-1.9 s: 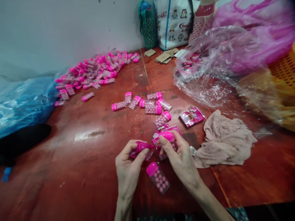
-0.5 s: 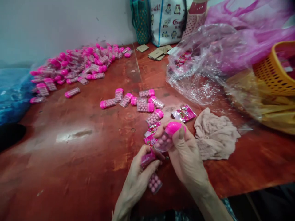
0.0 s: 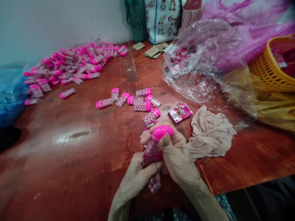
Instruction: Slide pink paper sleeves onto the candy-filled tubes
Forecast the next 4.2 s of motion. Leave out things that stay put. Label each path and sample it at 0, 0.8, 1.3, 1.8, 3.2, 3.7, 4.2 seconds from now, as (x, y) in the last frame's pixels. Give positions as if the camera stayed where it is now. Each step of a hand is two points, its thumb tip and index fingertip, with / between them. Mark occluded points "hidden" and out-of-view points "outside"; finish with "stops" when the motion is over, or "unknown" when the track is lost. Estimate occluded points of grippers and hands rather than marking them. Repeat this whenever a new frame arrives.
clear candy tube with pink cap: (157, 142) (155, 140) (156, 141) (154, 141) (148, 148) (142, 166) (134, 156)
pink printed sleeve: (152, 159) (152, 161) (151, 163) (151, 160) (133, 153) (116, 161) (110, 152)
left hand: (163, 162)/(161, 174) (163, 168)/(163, 184) (158, 161)/(158, 172) (151, 156)/(158, 160) (142, 154)/(135, 144) (120, 170)/(126, 154) (118, 156)/(123, 153)
right hand: (161, 134)/(152, 137) (157, 129)/(152, 131) (153, 129)/(150, 135) (151, 130)/(150, 136) (144, 149)/(145, 149) (142, 170)/(142, 163) (138, 165)/(136, 157)

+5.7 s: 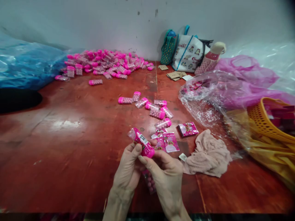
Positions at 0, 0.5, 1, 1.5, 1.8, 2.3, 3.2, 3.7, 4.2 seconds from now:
clear candy tube with pink cap: (144, 145) (145, 146) (142, 148) (143, 145) (144, 145) (147, 141) (146, 138) (149, 139) (150, 142)
pink printed sleeve: (141, 141) (144, 142) (143, 143) (143, 141) (144, 141) (146, 138) (146, 135) (149, 136) (150, 138)
left hand: (143, 143)/(149, 144) (144, 142)/(149, 145) (142, 139)/(148, 142) (140, 138)/(145, 147) (141, 139)/(145, 149) (151, 147)/(150, 145) (148, 143)/(143, 136) (150, 142)/(146, 138) (153, 146)/(145, 136)
right hand: (143, 157)/(143, 155) (144, 157)/(144, 161) (152, 156)/(143, 152) (154, 150)/(148, 153) (156, 149)/(150, 153) (157, 148)/(152, 149) (157, 146)/(153, 141) (158, 146)/(152, 147) (158, 144)/(154, 146)

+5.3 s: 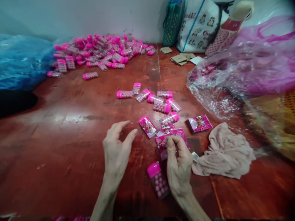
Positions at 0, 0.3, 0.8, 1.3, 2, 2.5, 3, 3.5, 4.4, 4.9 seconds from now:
clear candy tube with pink cap: (147, 126) (153, 132) (154, 137) (153, 149) (140, 167) (139, 170) (143, 167) (146, 162) (148, 157) (149, 160)
pink printed sleeve: (148, 128) (155, 135) (156, 141) (154, 149) (139, 171) (138, 173) (143, 171) (146, 165) (149, 159) (150, 162)
left hand: (136, 130)/(132, 123) (155, 128)/(151, 124) (157, 137)/(154, 133) (150, 147)/(151, 143) (142, 148)/(145, 147) (143, 147)/(146, 149) (146, 148)/(150, 149) (142, 148)/(142, 145) (138, 154)/(140, 146) (136, 157)/(144, 149)
right hand: (171, 142)/(166, 143) (166, 143)/(161, 143) (157, 145)/(156, 143) (154, 154)/(153, 151) (153, 156)/(146, 151) (155, 157)/(145, 155) (155, 154)/(150, 162) (154, 153)/(149, 158) (152, 150)/(145, 153) (151, 151)/(148, 159)

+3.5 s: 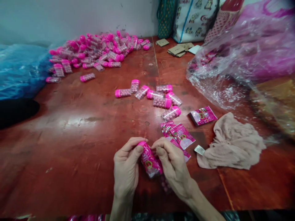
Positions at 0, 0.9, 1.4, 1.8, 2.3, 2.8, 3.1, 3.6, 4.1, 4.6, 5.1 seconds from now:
clear candy tube with pink cap: (149, 159) (151, 153) (152, 156) (151, 152) (151, 151) (149, 153) (149, 153) (152, 154) (154, 153) (155, 157) (154, 149)
pink printed sleeve: (150, 161) (152, 155) (153, 158) (152, 154) (152, 154) (150, 154) (149, 154) (154, 156) (155, 157) (155, 160) (155, 153)
left hand: (144, 145)/(144, 142) (140, 151)/(141, 143) (139, 154)/(145, 146) (139, 153)/(143, 146) (139, 152)/(143, 153) (138, 152)/(142, 154) (135, 152)/(139, 151) (139, 159)/(143, 154) (147, 154)/(151, 143) (149, 153)/(152, 149) (154, 151)/(154, 146)
right hand: (156, 150)/(152, 154) (154, 146)/(148, 150) (154, 147)/(152, 156) (153, 145)/(150, 147) (154, 145)/(151, 151) (152, 146)/(149, 149) (152, 147)/(148, 151) (145, 158)/(141, 145) (149, 150)/(146, 147) (150, 148)/(150, 157) (156, 145)/(152, 140)

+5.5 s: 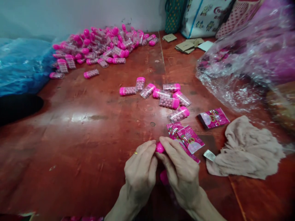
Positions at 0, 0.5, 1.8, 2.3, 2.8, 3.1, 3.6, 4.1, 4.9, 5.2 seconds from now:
clear candy tube with pink cap: (160, 150) (158, 151) (158, 145) (155, 146) (156, 144) (153, 141) (155, 141) (155, 143) (155, 154) (158, 148)
pink printed sleeve: (160, 156) (156, 153) (157, 142) (156, 143) (156, 141) (153, 139) (155, 139) (156, 141) (156, 154) (158, 148)
left hand: (152, 156)/(159, 147) (154, 157)/(159, 151) (156, 161)/(162, 154) (152, 156)/(151, 149) (154, 155)/(155, 150) (153, 154)/(154, 150) (155, 153)/(157, 147) (153, 153)/(154, 143) (154, 156)/(153, 151) (150, 154)/(158, 148)
right hand: (164, 154)/(158, 142) (161, 151)/(156, 143) (157, 160)/(156, 148) (160, 156)/(158, 150) (158, 155)/(152, 157) (162, 152)/(154, 156) (163, 153)/(157, 159) (170, 147)/(165, 140) (160, 152)/(152, 149) (164, 150)/(156, 145)

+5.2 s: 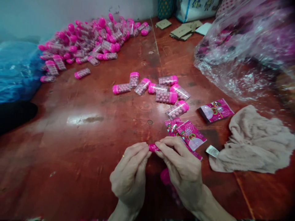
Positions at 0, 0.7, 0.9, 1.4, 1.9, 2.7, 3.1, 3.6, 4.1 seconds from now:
clear candy tube with pink cap: (155, 149) (156, 149) (156, 150) (156, 152) (155, 149) (159, 152) (160, 156) (161, 159) (163, 161)
pink printed sleeve: (155, 149) (156, 149) (156, 150) (157, 152) (155, 149) (159, 152) (160, 156) (161, 159) (163, 160)
left hand: (147, 156)/(154, 149) (149, 152)/(152, 157) (142, 151)/(146, 153) (149, 154)/(154, 148) (147, 152)/(152, 154) (147, 154)/(149, 161) (146, 158)/(145, 166) (140, 152)/(141, 152) (147, 166)/(157, 165)
right hand: (161, 151)/(152, 146) (160, 153)/(153, 149) (159, 154)/(153, 149) (154, 158)/(153, 145) (164, 155)/(155, 147) (158, 152)/(152, 149) (155, 159)/(151, 155) (154, 163)/(152, 157) (155, 163)/(155, 161)

